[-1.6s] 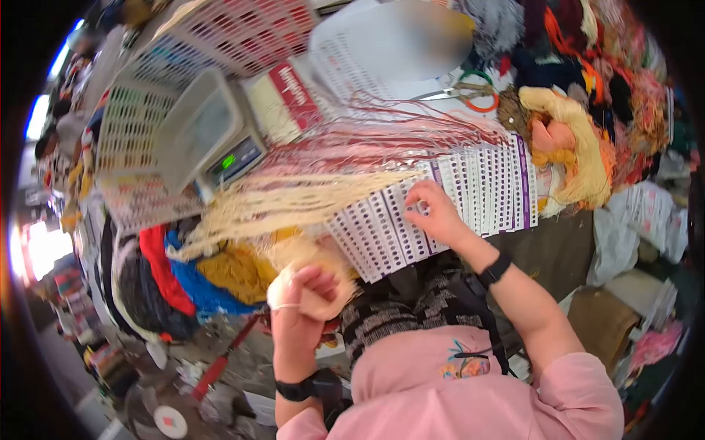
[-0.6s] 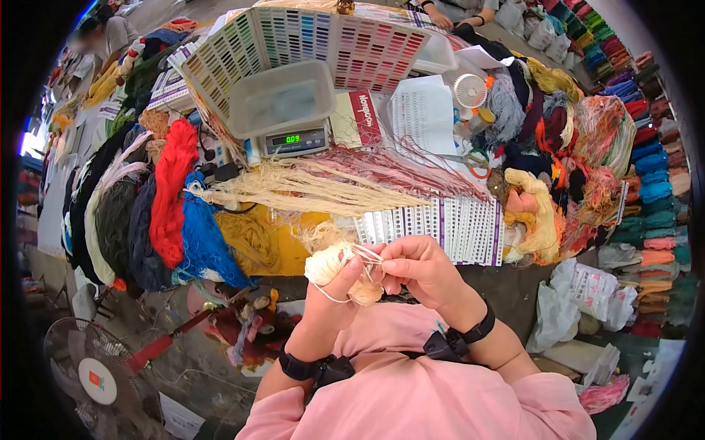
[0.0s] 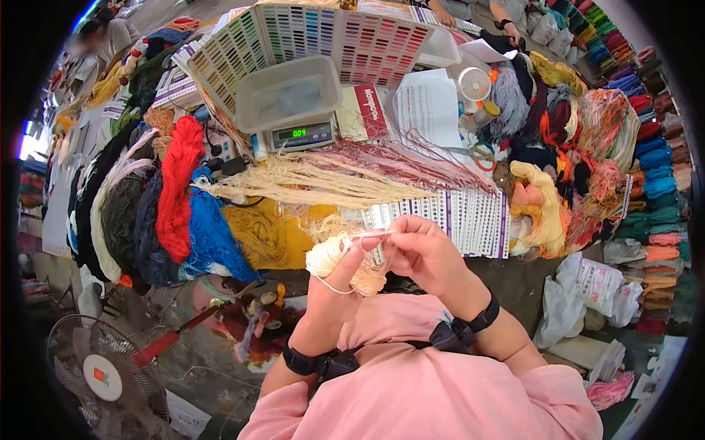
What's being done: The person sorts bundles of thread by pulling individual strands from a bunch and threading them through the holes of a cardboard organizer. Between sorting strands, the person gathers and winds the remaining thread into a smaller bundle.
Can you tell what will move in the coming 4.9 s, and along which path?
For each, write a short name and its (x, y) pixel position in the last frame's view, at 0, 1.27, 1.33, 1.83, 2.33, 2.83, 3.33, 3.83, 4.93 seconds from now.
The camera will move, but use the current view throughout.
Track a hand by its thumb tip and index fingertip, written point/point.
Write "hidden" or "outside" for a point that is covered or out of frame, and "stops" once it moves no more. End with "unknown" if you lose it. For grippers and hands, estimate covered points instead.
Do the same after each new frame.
large cream thread bundle: (328, 256) (333, 257) (331, 257) (343, 248) (221, 266) (405, 176) (430, 192) (433, 189) (424, 188)
cream thread strands: hidden (385, 237) (384, 238) (393, 268) (484, 211) (525, 195) (509, 196) (503, 198) (416, 179)
left hand: (359, 246)/(374, 233) (352, 246)/(371, 232) (351, 246)/(369, 233) (364, 251)/(364, 268) (161, 258)/(160, 256) (416, 166)/(420, 168) (452, 200)/(449, 200) (450, 195)/(449, 194) (419, 190)/(422, 197)
right hand: (393, 236)/(385, 239) (373, 257)/(361, 248) (376, 257)/(364, 248) (396, 277)/(394, 279) (566, 197)/(565, 201) (489, 199)/(488, 199) (467, 203)/(470, 197) (455, 207)/(458, 196) (455, 205)/(460, 197)

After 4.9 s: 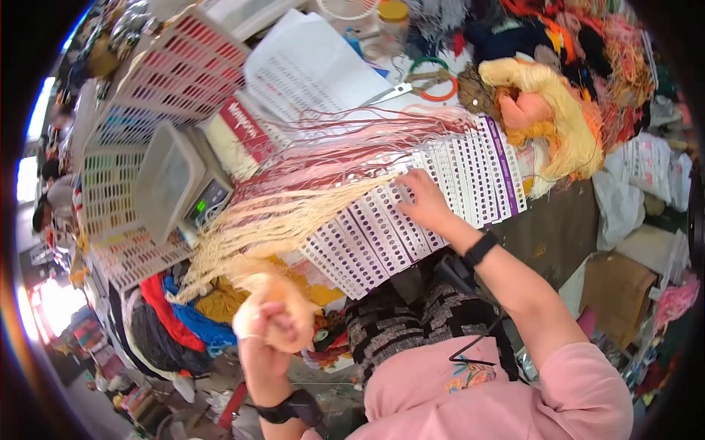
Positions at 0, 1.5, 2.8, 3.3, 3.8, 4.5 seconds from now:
large cream thread bundle: (270, 288) (221, 428) (215, 420) (218, 420) (213, 416) (215, 345)
cream thread strands: hidden (208, 436) (209, 431) (215, 430) (219, 432) (419, 258)
left hand: (252, 312)/(273, 303) (203, 430)/(218, 402) (212, 424)/(218, 402) (215, 425)/(220, 401) (217, 418)/(222, 406) (166, 375)/(166, 372)
right hand: (399, 200)/(401, 183) (227, 434)/(227, 435) (227, 438)/(219, 424) (231, 432)/(226, 425) (239, 433)/(238, 433) (608, 133)/(614, 142)

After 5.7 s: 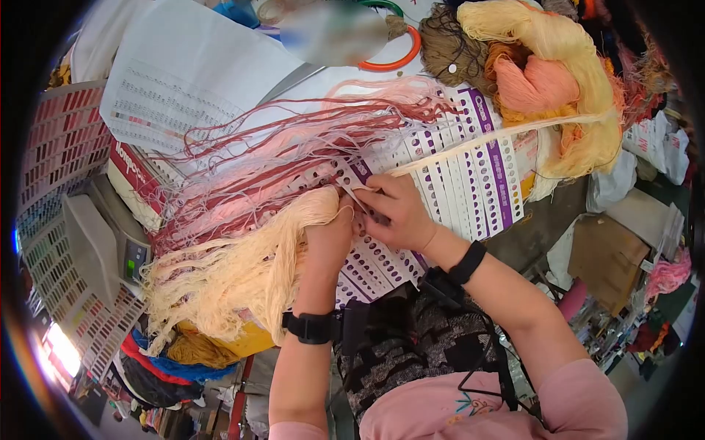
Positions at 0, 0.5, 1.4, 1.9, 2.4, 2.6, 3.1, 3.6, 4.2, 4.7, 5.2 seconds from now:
large cream thread bundle: (289, 231) (291, 231) (203, 433) outside outside outside outside outside outside (194, 384) (202, 332)
cream thread strands: (485, 139) (490, 147) (199, 317) hidden hidden hidden hidden hidden hidden hidden hidden
cream thread strands: hidden hidden hidden hidden outside outside outside outside hidden outside (585, 146)
left hand: (350, 200)/(351, 195) (350, 219)/(357, 199) outside/(221, 437) outside outside outside outside outside outside (152, 410)/(153, 415) (202, 281)/(212, 271)
right hand: (369, 220)/(358, 193) (376, 203)/(364, 191) (299, 352)/(297, 338) outside outside outside outside outside outside unknown

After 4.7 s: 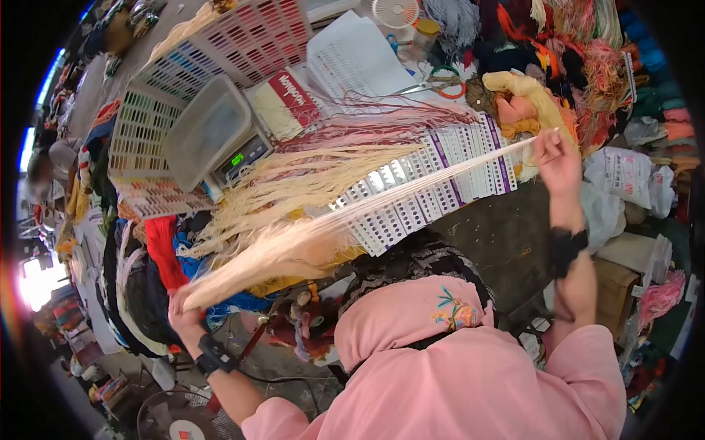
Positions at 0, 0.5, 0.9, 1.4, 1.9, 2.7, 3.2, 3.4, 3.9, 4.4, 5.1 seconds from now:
large cream thread bundle: (242, 275) (350, 163) (411, 145) (411, 143) (419, 140) (392, 158) (352, 226) (329, 263) (299, 283) (296, 301) (291, 308)
cream thread strands: (424, 183) (526, 114) (498, 122) (492, 125) (491, 124) (404, 113) hidden hidden hidden hidden hidden
left hand: (169, 292)/(168, 295) (363, 140)/(369, 138) (444, 140)/(440, 143) (437, 141)/(436, 139) (447, 144)/(447, 141) (386, 165)/(396, 167) (360, 222)/(387, 202) (370, 256)/(383, 237) (317, 276)/(339, 259) (303, 301)/(334, 266) (283, 306)/(321, 260)
right hand: (562, 133)/(560, 137) (481, 130)/(480, 129) (454, 140)/(456, 135) (446, 148)/(446, 132) (450, 143)/(448, 132) (448, 144)/(448, 133) (406, 222)/(402, 229) (398, 247)/(391, 256) (349, 282)/(348, 290) (329, 301)/(324, 299) (323, 307)/(313, 303)

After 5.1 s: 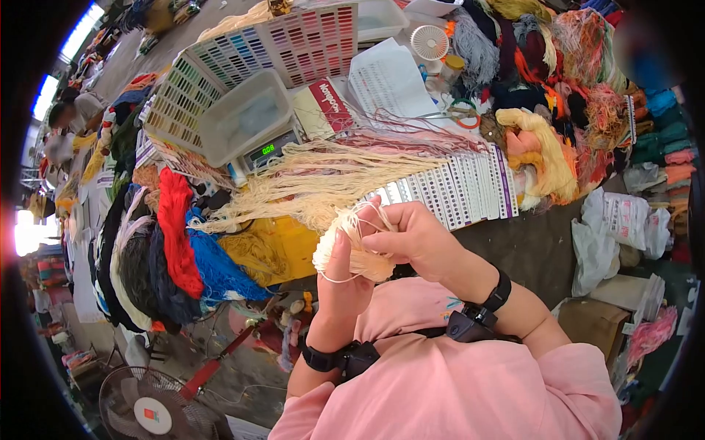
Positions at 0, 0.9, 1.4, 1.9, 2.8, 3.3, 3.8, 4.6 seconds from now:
large cream thread bundle: (336, 240) (338, 233) (355, 219) (254, 257) (431, 163) (438, 157) (437, 156) (376, 175)
cream thread strands: (377, 214) (372, 209) (392, 236) (479, 185) (513, 176) (512, 176) (507, 176) (370, 186)
left hand: (335, 229)/(369, 205) (355, 228)/(366, 197) (383, 219)/(383, 241) (183, 261)/(185, 264) (449, 168)/(453, 163) (464, 163)/(461, 164) (459, 161)/(458, 159) (349, 142)/(352, 140)
right hand: (370, 236)/(359, 235) (365, 227)/(354, 226) (418, 239)/(418, 241) (584, 158)/(587, 164) (470, 167)/(473, 162) (470, 167)/(473, 159) (465, 169)/(467, 156) (461, 166)/(465, 153)

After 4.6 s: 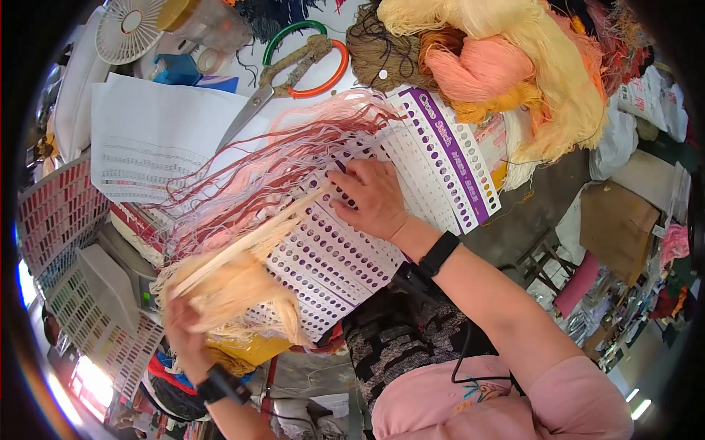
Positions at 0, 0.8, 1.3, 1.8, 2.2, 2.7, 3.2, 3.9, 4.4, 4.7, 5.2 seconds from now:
large cream thread bundle: (231, 288) (269, 258) (281, 233) (284, 221) (289, 216) (285, 236) (289, 233) (282, 233) (287, 227) (290, 219) (281, 227)
cream thread strands: (259, 236) (267, 215) (267, 215) hidden hidden hidden hidden (280, 198) (288, 198) (279, 196) (270, 204)
left hand: (170, 301)/(171, 285) (316, 239)/(321, 234) (326, 213)/(328, 204) (328, 198)/(334, 193) (334, 192)/(337, 192) (321, 215)/(318, 206) (322, 218)/(322, 209) (321, 214)/(324, 208) (327, 203)/(334, 191) (334, 186)/(336, 184) (322, 204)/(320, 200)
right hand: (340, 201)/(333, 174) (334, 194)/(335, 190) (349, 181)/(348, 174) (345, 206)/(337, 180) (352, 201)/(340, 167) (339, 205)/(323, 181) (321, 198)/(316, 188) (336, 180)/(335, 171) (340, 181)/(340, 171) (338, 188)/(338, 174) (334, 189)/(335, 186)

